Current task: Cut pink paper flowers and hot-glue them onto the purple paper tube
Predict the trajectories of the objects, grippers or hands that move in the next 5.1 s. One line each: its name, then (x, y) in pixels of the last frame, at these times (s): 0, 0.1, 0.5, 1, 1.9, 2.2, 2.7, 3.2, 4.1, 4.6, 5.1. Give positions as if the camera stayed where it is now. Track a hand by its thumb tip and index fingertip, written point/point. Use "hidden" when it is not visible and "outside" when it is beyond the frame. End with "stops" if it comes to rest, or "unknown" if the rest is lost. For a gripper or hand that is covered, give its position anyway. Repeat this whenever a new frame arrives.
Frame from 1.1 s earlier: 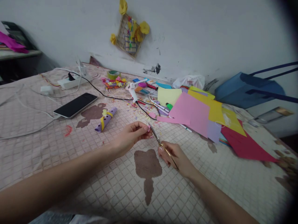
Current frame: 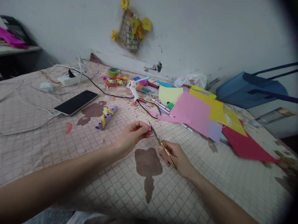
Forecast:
gold-handled scissors: (161, 144) (161, 144) (161, 144) (161, 143) (166, 144) (166, 144) (167, 138) (166, 133) (164, 136) (166, 133) (160, 141)
small pink paper piece: (150, 128) (150, 128) (150, 127) (150, 127) (151, 129) (151, 129) (151, 131) (155, 135) (155, 141) (156, 141) (150, 126)
left hand: (150, 127)/(149, 130) (151, 127)/(149, 130) (150, 127)/(149, 130) (150, 127)/(150, 129) (152, 129)/(150, 131) (153, 129)/(149, 131) (152, 130)/(150, 132) (157, 136)/(154, 138) (158, 143)/(154, 146) (159, 142)/(155, 144) (151, 126)/(149, 129)
right hand: (157, 147)/(164, 157) (157, 146)/(164, 157) (157, 146)/(163, 156) (158, 146)/(165, 157) (164, 147)/(173, 158) (164, 147)/(172, 158) (164, 141)/(165, 151) (158, 142)/(157, 141) (158, 143)/(159, 145) (159, 141)/(159, 145) (157, 145)/(158, 155)

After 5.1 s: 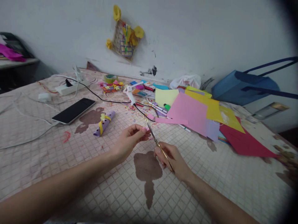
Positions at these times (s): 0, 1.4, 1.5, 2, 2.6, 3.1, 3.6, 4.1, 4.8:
gold-handled scissors: (158, 144) (156, 146) (156, 145) (161, 138) (162, 139) (163, 139) (161, 139) (162, 137) (163, 137)
small pink paper piece: (147, 130) (146, 131) (146, 131) (136, 128) hidden hidden hidden hidden (135, 132)
small pink paper piece: hidden hidden hidden (140, 137) (140, 138) (143, 136) (153, 146) (154, 144) (154, 143)
left hand: (147, 130)/(146, 133) (146, 129)/(144, 132) (146, 129)/(145, 132) (139, 124)/(137, 127) (139, 132)/(141, 133) (145, 136)/(143, 137) (156, 147)/(154, 145) (157, 147)/(153, 149) (157, 144)/(153, 148)
right hand: (155, 148)/(157, 158) (152, 149)/(158, 159) (152, 149)/(158, 159) (159, 141)/(159, 151) (159, 141)/(160, 151) (159, 141)/(159, 150) (153, 146)/(155, 148) (154, 144)/(155, 148) (156, 143)/(156, 147)

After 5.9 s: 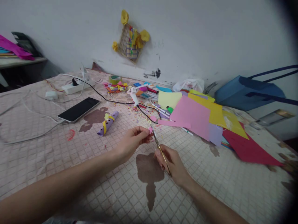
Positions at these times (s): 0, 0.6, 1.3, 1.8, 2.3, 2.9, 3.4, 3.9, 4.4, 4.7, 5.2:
gold-handled scissors: (159, 147) (159, 147) (159, 147) (159, 147) (159, 147) (164, 143) (162, 147) (162, 147) (163, 146) (168, 140) (168, 139)
small pink paper piece: (150, 130) (151, 131) (151, 131) (151, 131) (151, 130) (153, 133) (152, 131) (151, 131) (152, 131) (153, 134) (159, 148)
left hand: (151, 132)/(150, 135) (151, 133)/(151, 137) (152, 133)/(151, 137) (152, 133)/(151, 136) (151, 132)/(150, 135) (153, 133)/(151, 137) (151, 132)/(150, 135) (151, 132)/(150, 135) (151, 132)/(150, 135) (153, 135)/(151, 138) (160, 148)/(157, 151)
right hand: (155, 150)/(159, 161) (155, 150)/(158, 161) (156, 150)/(159, 161) (156, 150)/(160, 161) (156, 150)/(162, 161) (162, 144)/(159, 154) (159, 149)/(160, 159) (158, 150)/(162, 161) (159, 149)/(163, 161) (163, 143)/(162, 152) (161, 148)/(161, 152)

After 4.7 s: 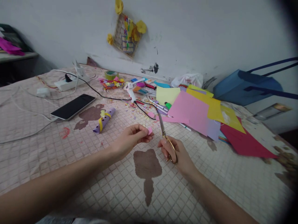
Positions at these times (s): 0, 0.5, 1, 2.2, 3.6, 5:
gold-handled scissors: (165, 136) (165, 135) (162, 136) (158, 142) (158, 145) (162, 137)
small pink paper piece: (150, 131) (156, 144) (157, 145) (147, 128) (147, 128) (154, 147)
left hand: (150, 131)/(148, 135) (157, 144)/(154, 147) (156, 145)/(156, 146) (149, 129)/(147, 133) (149, 129)/(146, 131) (157, 148)/(153, 150)
right hand: (160, 139)/(160, 148) (158, 144)/(158, 148) (159, 144)/(162, 151) (157, 146)/(156, 156) (155, 148)/(161, 158) (156, 146)/(157, 150)

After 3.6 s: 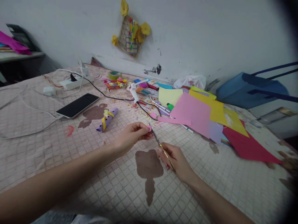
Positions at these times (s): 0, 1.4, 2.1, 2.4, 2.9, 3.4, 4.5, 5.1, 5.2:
gold-handled scissors: (161, 146) (165, 138) (165, 138) (166, 137) (161, 143) (160, 144) stops
small pink paper piece: (150, 128) (156, 148) (156, 145) (157, 143) (150, 126) stops
left hand: (152, 129)/(149, 132) (159, 148)/(155, 151) (159, 145)/(156, 146) (160, 146)/(156, 148) (151, 128)/(149, 129) stops
right hand: (157, 148)/(163, 159) (159, 147)/(159, 151) (159, 147)/(159, 150) (159, 144)/(160, 149) (159, 146)/(158, 156) (157, 148)/(158, 158) (157, 147)/(162, 158) stops

